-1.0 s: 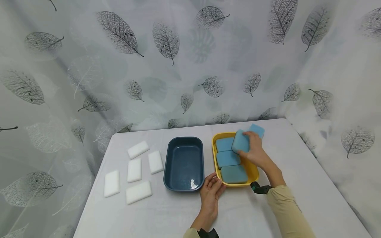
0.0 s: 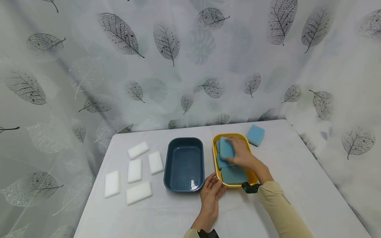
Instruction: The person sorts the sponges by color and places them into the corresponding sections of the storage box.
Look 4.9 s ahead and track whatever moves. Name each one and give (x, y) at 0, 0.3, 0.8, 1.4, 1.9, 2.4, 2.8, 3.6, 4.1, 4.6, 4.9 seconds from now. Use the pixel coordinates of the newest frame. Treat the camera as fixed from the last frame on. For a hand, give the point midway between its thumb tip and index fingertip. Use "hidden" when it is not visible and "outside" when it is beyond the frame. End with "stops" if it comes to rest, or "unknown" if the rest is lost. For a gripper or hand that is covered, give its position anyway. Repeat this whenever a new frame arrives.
right hand: (228, 148) (224, 149) (221, 150) (220, 151) (220, 151) (219, 150) (228, 140) (254, 128) (264, 132) (263, 137) (260, 138)

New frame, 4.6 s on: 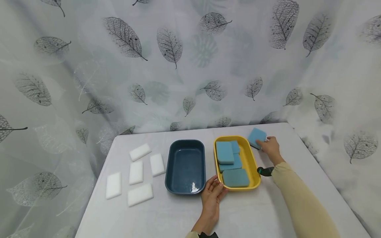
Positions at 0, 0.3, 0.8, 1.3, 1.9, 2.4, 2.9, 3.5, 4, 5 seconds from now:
blue sponge: (257, 138) (257, 137) (256, 136) (258, 136) (259, 133) (252, 135) (247, 140) (241, 147) (239, 149) (240, 150)
right hand: (265, 139) (261, 140) (262, 140) (265, 140) (267, 133) (262, 135) (257, 140) (251, 146) (246, 150) (238, 153)

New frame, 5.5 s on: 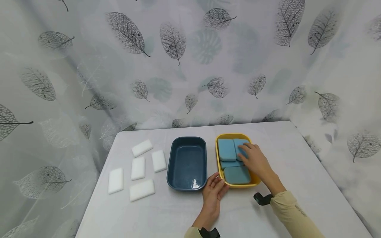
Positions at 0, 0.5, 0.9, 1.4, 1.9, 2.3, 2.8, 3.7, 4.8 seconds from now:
left hand: (224, 177) (223, 177) (224, 178) (227, 189) (211, 188) (189, 186) (165, 185) (152, 187) (149, 187)
right hand: (240, 151) (242, 152) (242, 153) (235, 153) (221, 165) (211, 173) (207, 175) stops

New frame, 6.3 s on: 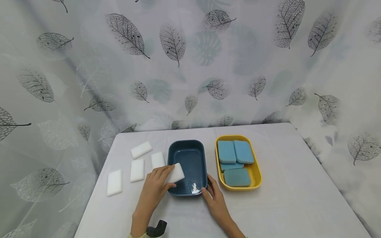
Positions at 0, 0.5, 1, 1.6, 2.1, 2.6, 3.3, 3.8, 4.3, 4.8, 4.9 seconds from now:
white sponge: (173, 175) (180, 176) (188, 179) (188, 185) stops
left hand: (176, 177) (184, 175) (193, 177) (193, 185) (193, 185) (192, 181) (178, 166) (164, 160) (164, 163) stops

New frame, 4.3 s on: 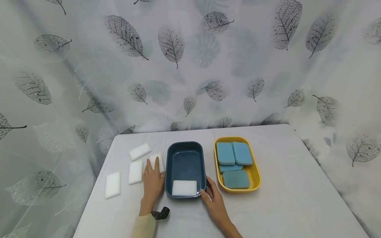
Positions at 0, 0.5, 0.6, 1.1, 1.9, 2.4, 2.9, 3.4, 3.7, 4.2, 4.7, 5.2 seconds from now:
white sponge: (157, 163) (156, 163) (156, 163) (157, 163) (158, 157) (164, 155) (174, 155) (182, 160) (185, 164) (187, 168) (187, 171) (187, 173)
left hand: (162, 165) (163, 166) (163, 165) (162, 165) (161, 162) (165, 159) (175, 161) (182, 167) (185, 170) (186, 174) (186, 176) (186, 177)

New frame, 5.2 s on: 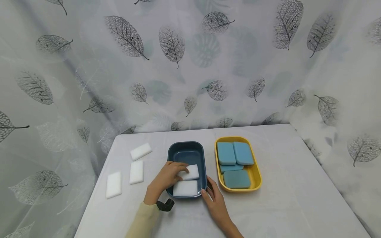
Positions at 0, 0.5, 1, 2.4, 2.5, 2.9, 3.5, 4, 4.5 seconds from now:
left hand: (187, 177) (187, 173) (180, 166) (156, 164) (154, 165) (145, 169) (142, 170) (141, 170) (144, 166)

